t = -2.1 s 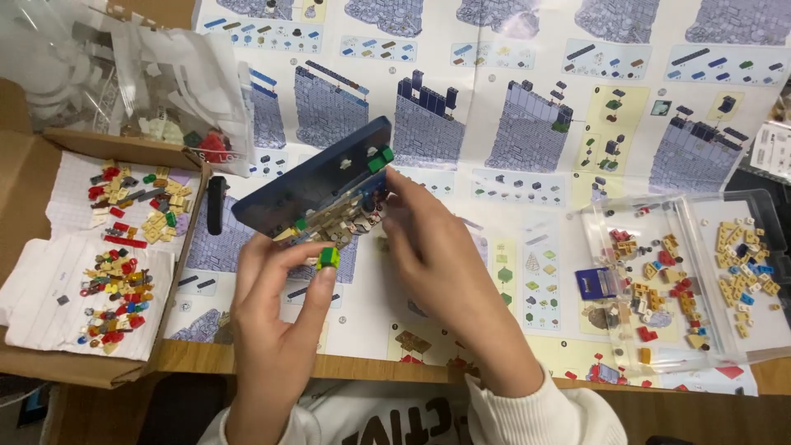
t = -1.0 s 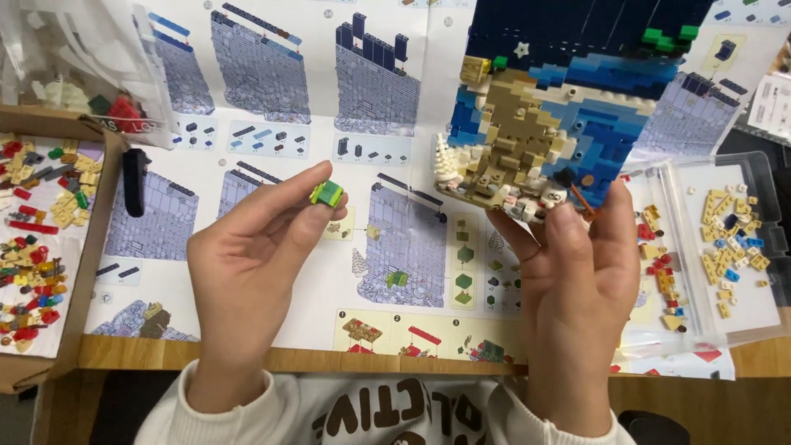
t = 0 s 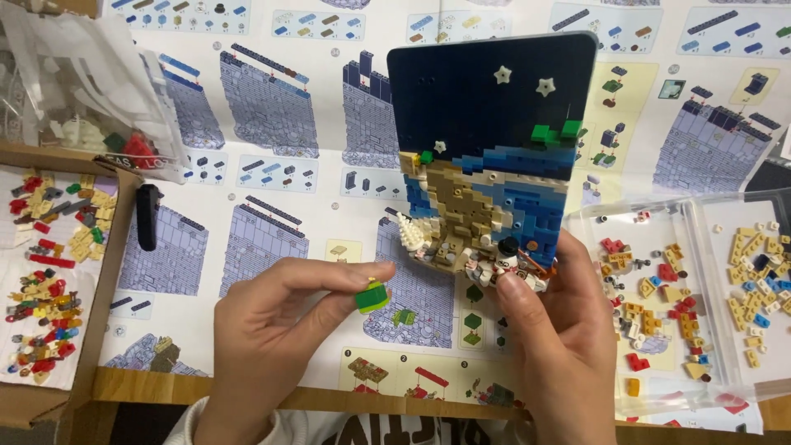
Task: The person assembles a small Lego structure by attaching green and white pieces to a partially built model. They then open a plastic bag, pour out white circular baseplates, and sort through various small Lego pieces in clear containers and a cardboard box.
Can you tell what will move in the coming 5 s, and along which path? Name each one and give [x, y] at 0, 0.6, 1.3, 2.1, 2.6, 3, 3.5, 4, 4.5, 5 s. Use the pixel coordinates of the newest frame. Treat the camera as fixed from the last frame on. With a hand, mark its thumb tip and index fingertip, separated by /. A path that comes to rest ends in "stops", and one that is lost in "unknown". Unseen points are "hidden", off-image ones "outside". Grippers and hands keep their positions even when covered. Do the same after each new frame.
Lego night beach scene model: [489, 161] [478, 166] [487, 165] [497, 157] [490, 164] [478, 169] [474, 174] [474, 177] [477, 176] [460, 185]
small green Lego piece: [372, 297] [364, 285] [339, 284] [357, 265] [360, 266] [362, 265] [365, 266] [364, 263] [366, 261] [439, 270]
left hand: [356, 296]/[364, 282] [345, 289]/[366, 261] [321, 285]/[336, 271] [350, 278]/[354, 247] [341, 272]/[352, 249] [343, 272]/[356, 251] [347, 273]/[357, 250] [346, 273]/[356, 246] [350, 275]/[358, 249] [430, 291]/[429, 260]
right hand: [505, 277]/[527, 220] [501, 277]/[517, 219] [505, 275]/[524, 217] [509, 275]/[538, 216] [495, 278]/[514, 220] [492, 282]/[507, 225] [500, 283]/[507, 220] [496, 283]/[504, 231] [500, 286]/[516, 226] [489, 292]/[490, 221]

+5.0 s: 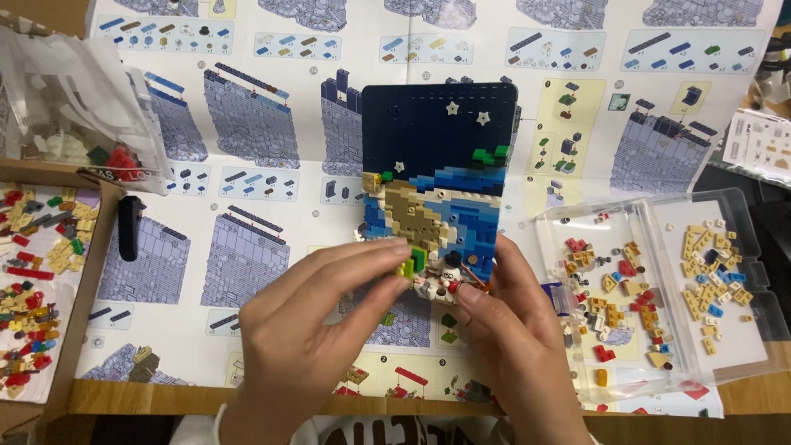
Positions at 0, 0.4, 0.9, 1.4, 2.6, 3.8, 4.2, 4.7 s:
Lego night beach scene model: [435, 188] [425, 189] [418, 190] [430, 186] [432, 193] stops
small green Lego piece: [413, 261] [436, 249] [446, 253] [443, 249] [432, 257] stops
left hand: [405, 282]/[403, 251] [425, 268]/[430, 236] [422, 278]/[443, 253] [427, 273]/[434, 250] [418, 270]/[419, 249] [425, 288]/[430, 269] [430, 282]/[432, 269] [425, 277]/[414, 244]
right hand: [464, 287]/[465, 222] [456, 290]/[457, 229] [449, 297]/[463, 229] [439, 300]/[452, 234] [424, 317]/[452, 239] [421, 332]/[458, 249] stops

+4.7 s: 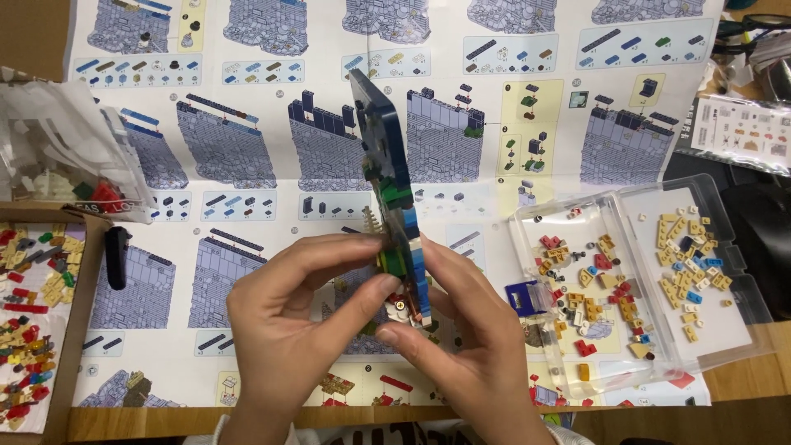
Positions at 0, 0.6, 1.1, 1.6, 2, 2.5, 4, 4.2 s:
Lego night beach scene model: [391, 200] [394, 203] [419, 206] [366, 216] [311, 198] [307, 200] [335, 204] [331, 206]
small green Lego piece: [391, 261] [424, 279] [443, 291] [404, 269] [365, 242] [362, 245] [363, 257] [363, 260]
left hand: [388, 280]/[374, 250] [434, 280]/[418, 248] [438, 304]/[435, 257] [389, 256]/[297, 159] [353, 236]/[255, 160] [352, 238]/[254, 160] [365, 259]/[273, 156] [364, 260]/[274, 153]
right hand: [388, 332]/[419, 247] [441, 307]/[438, 241] [453, 269]/[459, 244] [425, 266]/[424, 236] [388, 242]/[384, 212] [383, 246]/[372, 209] [403, 249]/[428, 213] [399, 249]/[382, 221]

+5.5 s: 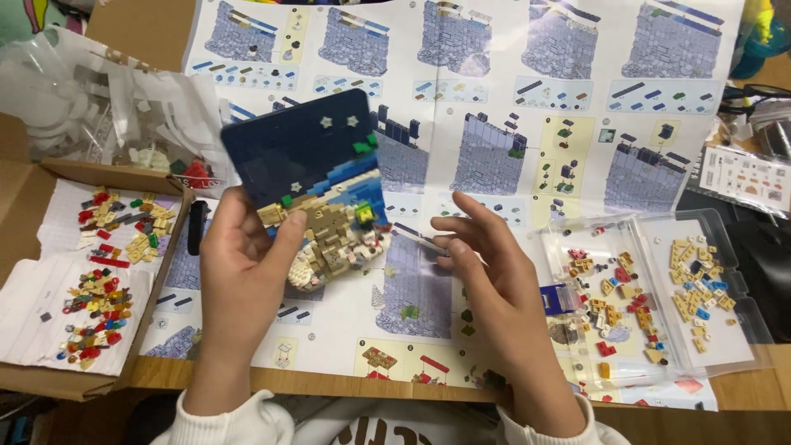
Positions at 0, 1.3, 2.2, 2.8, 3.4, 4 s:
Lego night beach scene model: [311, 185] [303, 193] [304, 195] [334, 232] [323, 233] [321, 231]
small green Lego piece: [363, 215] [348, 199] [351, 200] [371, 222] stops
left hand: [300, 214]/[287, 189] [231, 364]/[142, 306] [320, 227]/[276, 186] [345, 258]/[342, 226] [343, 257]/[340, 240] [341, 257]/[336, 242]
right hand: [458, 244]/[454, 195] [534, 253]/[537, 225] [521, 261]/[521, 234] [375, 240]/[384, 216] [373, 239]/[379, 219] [368, 240]/[377, 222]

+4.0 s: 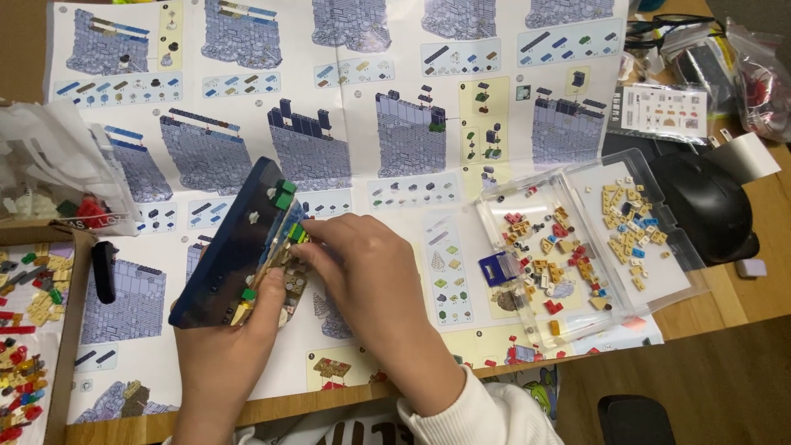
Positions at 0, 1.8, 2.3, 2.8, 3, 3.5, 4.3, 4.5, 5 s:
Lego night beach scene model: [247, 247] hidden hidden [167, 259] stops
small green Lego piece: [297, 232] hidden hidden [154, 239] stops
clear hinged plastic case of Lego pieces: [578, 253] [310, 242] [318, 254] stops
right hand: [296, 248]/[304, 227] [299, 287]/[330, 249] [540, 255]/[552, 212] [640, 231]/[596, 189] [629, 242]/[582, 207] [661, 257]/[612, 209] [622, 224]/[591, 186] [630, 223]/[598, 183] [661, 207]/[636, 164]

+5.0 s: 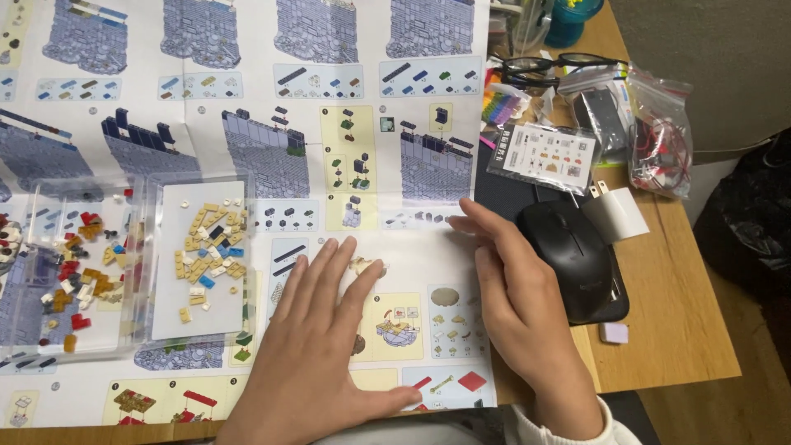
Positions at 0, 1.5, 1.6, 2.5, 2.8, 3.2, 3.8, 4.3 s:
plastic bag with round baseplates and red pieces: hidden outside outside outside outside outside [331, 333] [385, 254]
left hand: [421, 393]/[381, 263] outside/[199, 326] outside/[126, 348] outside outside unknown
right hand: [485, 253]/[466, 204] [371, 315]/[389, 199] [368, 308]/[386, 194] [446, 218]/[466, 166] [458, 219]/[468, 165] [415, 225]/[431, 178] [440, 323]/[429, 247] [442, 255]/[465, 229]

